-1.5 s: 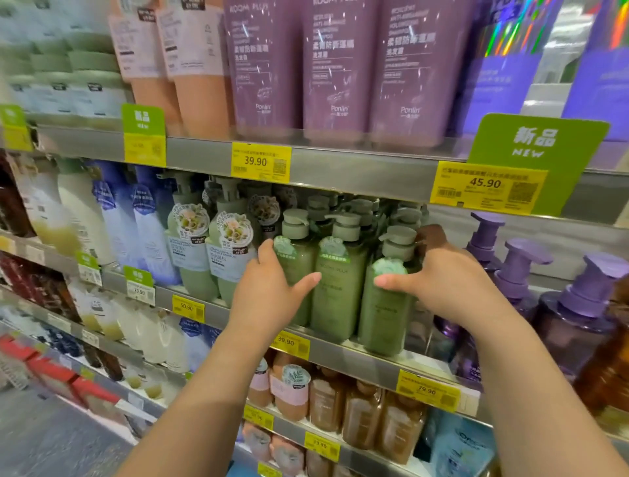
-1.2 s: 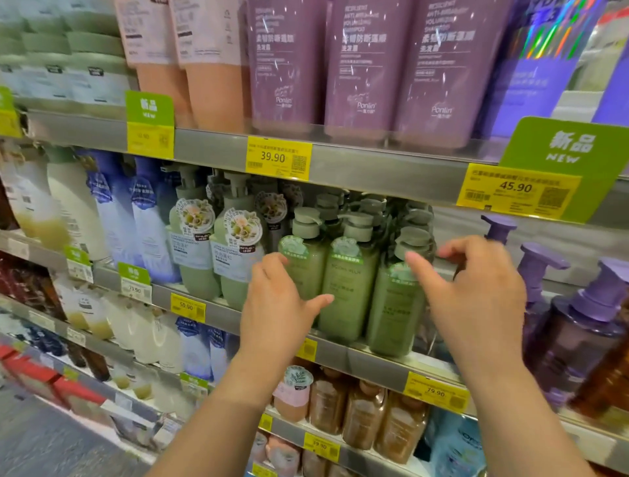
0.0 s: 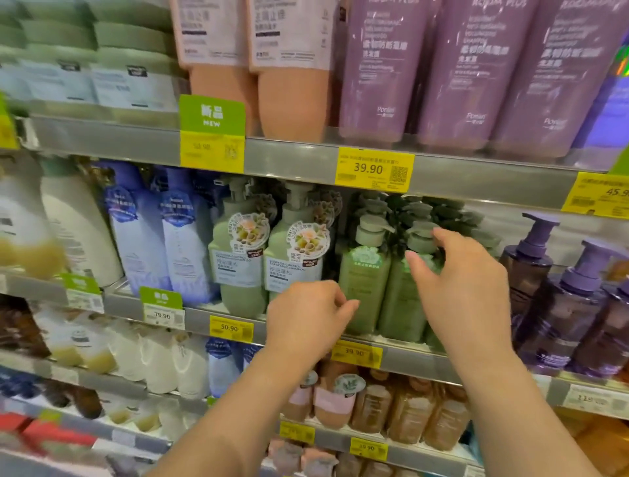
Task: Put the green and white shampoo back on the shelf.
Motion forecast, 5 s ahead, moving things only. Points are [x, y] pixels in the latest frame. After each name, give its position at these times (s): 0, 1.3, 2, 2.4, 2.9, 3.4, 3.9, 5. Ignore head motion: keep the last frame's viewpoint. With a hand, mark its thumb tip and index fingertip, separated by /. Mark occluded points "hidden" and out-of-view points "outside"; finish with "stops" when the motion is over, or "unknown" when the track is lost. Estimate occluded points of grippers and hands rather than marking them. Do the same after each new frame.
white shampoo bottle with green pump: [78, 224] [78, 224] [84, 219] [89, 221] [84, 221] [88, 223] [100, 225] [88, 225]
left hand: [359, 297]/[340, 306] [5, 269]/[1, 277] [76, 207]/[58, 209] [76, 212]/[60, 203] [70, 212]/[50, 201] [69, 218]/[53, 204] [78, 223]/[73, 208] [62, 225]/[43, 211]
right hand: [410, 250]/[436, 225] [77, 263]/[98, 255] [69, 205]/[82, 199] [66, 199]/[80, 206] [75, 202]/[63, 204] [75, 207]/[76, 202] [66, 211]/[69, 201] [90, 221]/[74, 200]

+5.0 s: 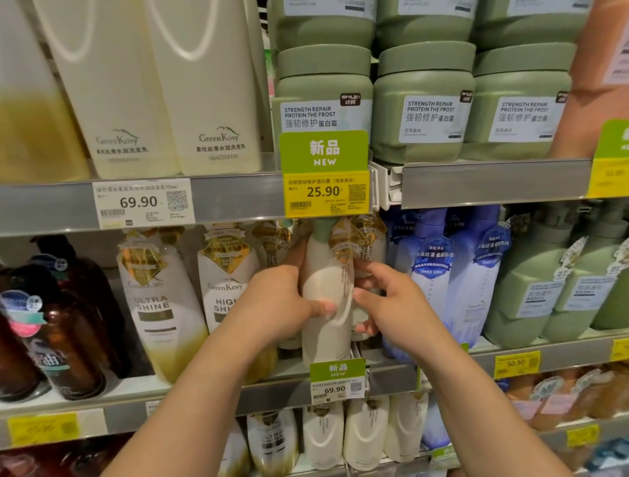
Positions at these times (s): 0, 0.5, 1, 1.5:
left hand: [338, 301]/[303, 290] [321, 294]/[307, 287] [316, 312]/[295, 261] [307, 326]/[300, 290]
right hand: [351, 288]/[345, 266] [359, 318]/[349, 283] [352, 334]/[345, 290] [358, 343]/[352, 302]

